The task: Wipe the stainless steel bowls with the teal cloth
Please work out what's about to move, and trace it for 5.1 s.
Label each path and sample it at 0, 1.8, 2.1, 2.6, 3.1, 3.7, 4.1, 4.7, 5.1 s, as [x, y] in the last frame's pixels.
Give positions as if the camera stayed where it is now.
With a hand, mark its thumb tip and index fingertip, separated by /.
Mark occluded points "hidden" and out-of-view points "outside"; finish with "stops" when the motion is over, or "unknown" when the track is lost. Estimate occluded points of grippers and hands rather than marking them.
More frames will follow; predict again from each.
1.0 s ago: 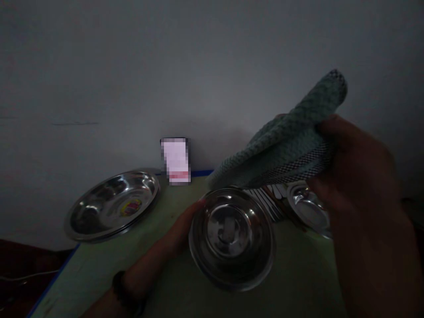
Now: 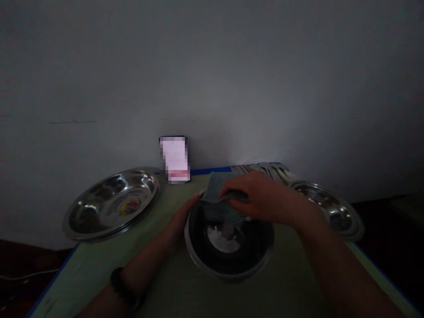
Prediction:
round stainless steel bowl: [229, 237] [228, 247] [224, 250] [215, 226] [204, 160] [227, 222] [189, 159] [216, 203] [203, 223]
teal cloth: [221, 198] [216, 211] [233, 210] [227, 182] [230, 177] [245, 183] [234, 180] [246, 178] [227, 183]
left hand: [203, 196]/[217, 200] [201, 217]/[204, 215] [202, 207]/[213, 200] [208, 187]/[222, 177] [175, 146]/[182, 134] [220, 180]/[217, 185] [157, 133]/[145, 153] [201, 172]/[187, 182] [211, 190]/[203, 201]
right hand: [230, 200]/[219, 200] [210, 198]/[206, 197] [225, 178]/[221, 178] [216, 172]/[230, 176] [242, 154]/[235, 162] [231, 175]/[235, 169] [232, 155]/[238, 170] [238, 166]/[240, 167] [220, 184]/[220, 173]

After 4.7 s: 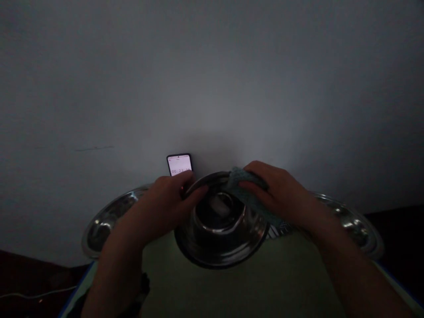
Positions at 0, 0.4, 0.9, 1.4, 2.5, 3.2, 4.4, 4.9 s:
round stainless steel bowl: [221, 219] [209, 240] [207, 210] [233, 242] [220, 213] [209, 210] [210, 197] [215, 203]
teal cloth: [249, 194] [231, 199] [257, 202] [254, 209] [239, 197] [234, 200] [232, 196] [234, 196]
left hand: [207, 190]/[194, 200] [216, 208]/[209, 218] [188, 175]/[165, 187] [217, 192]/[208, 211] [204, 198]/[198, 196] unknown
right hand: [240, 183]/[243, 184] [224, 200]/[224, 189] [242, 171]/[245, 174] [233, 186]/[239, 189] [226, 192]/[235, 187] [229, 191]/[233, 187] [232, 188]/[233, 183] [227, 190]/[228, 189]

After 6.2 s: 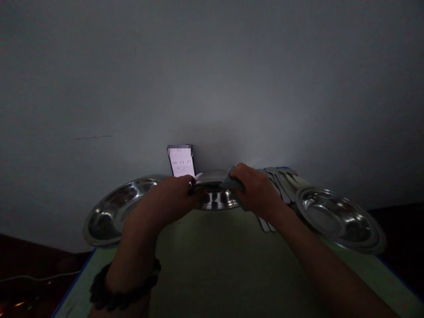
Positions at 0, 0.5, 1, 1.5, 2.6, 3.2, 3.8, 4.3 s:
teal cloth: [232, 184] [227, 185] [238, 187] [232, 182] [239, 185] [242, 183] [227, 184] [233, 189]
left hand: [204, 192]/[196, 196] [193, 191]/[196, 189] [194, 188]/[194, 190] [200, 189]/[201, 180] [191, 195]/[198, 188] [196, 194]/[200, 191] [191, 193]/[196, 184] [186, 189]/[192, 182]
right hand: [233, 181]/[232, 185] [232, 186]/[227, 188] [234, 182]/[236, 180] [236, 186]/[234, 189] [235, 180]/[242, 181] [240, 180]/[245, 181] [235, 188]/[232, 189] [229, 184]/[237, 186]

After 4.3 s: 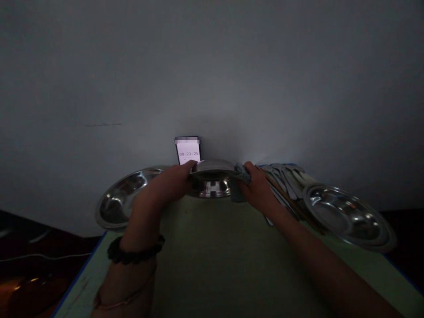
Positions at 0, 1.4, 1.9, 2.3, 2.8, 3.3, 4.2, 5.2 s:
round stainless steel bowl: [213, 179] [221, 181] [218, 181] [217, 181] [225, 184] [215, 183] [220, 187] [234, 198]
teal cloth: [239, 181] [245, 177] [242, 183] [242, 183] [241, 175] [239, 182] [246, 175] [252, 182]
left hand: [192, 179]/[199, 173] [208, 170]/[220, 159] [205, 167]/[214, 157] [215, 171]/[214, 161] [223, 182]/[229, 165] [210, 171]/[218, 159] [215, 163]/[225, 160] [213, 192]/[220, 190]
right hand: [236, 176]/[243, 178] [240, 173]/[248, 175] [239, 173]/[247, 176] [239, 174]/[245, 176] [244, 179]/[246, 179] [237, 176]/[241, 179] [244, 163]/[244, 157] [247, 165]/[249, 173]

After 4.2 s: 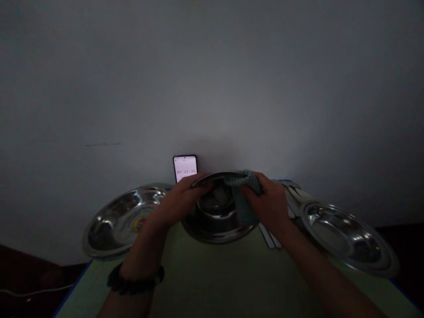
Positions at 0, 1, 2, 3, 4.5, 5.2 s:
round stainless steel bowl: [219, 208] [233, 219] [218, 228] [213, 216] [210, 211] [209, 211]
teal cloth: [244, 195] [251, 202] [238, 208] [235, 204] [233, 206] [231, 208]
left hand: [214, 184]/[224, 181] [212, 213]/[219, 210] [202, 219]/[209, 217] [202, 227]/[200, 217] [192, 212]/[194, 208] [197, 218]/[189, 198]
right hand: [242, 183]/[242, 177] [245, 184]/[248, 192] [232, 199]/[231, 190] [236, 190]/[234, 193] [238, 197]/[236, 193] [235, 199]/[235, 198]

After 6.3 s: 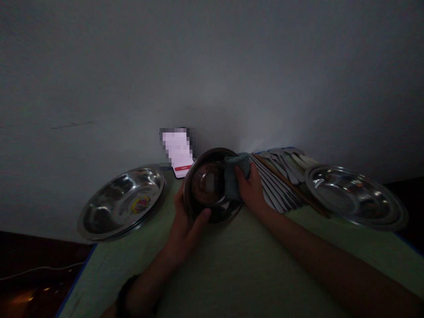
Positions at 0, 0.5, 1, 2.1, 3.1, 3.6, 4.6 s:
round stainless steel bowl: [213, 185] [209, 185] [207, 188] [202, 179] [206, 181] [207, 186] [209, 181]
left hand: [208, 208]/[193, 184] [203, 200]/[185, 179] [189, 199]/[183, 193] [193, 192]/[196, 185] [200, 197]/[202, 191] [192, 193]/[189, 182] [192, 191]/[189, 177]
right hand: [238, 167]/[238, 166] [235, 166]/[234, 167] [231, 170]/[230, 171] [228, 173]/[227, 171] [231, 170]/[229, 169] [232, 170]/[234, 160] [234, 167]/[235, 165]

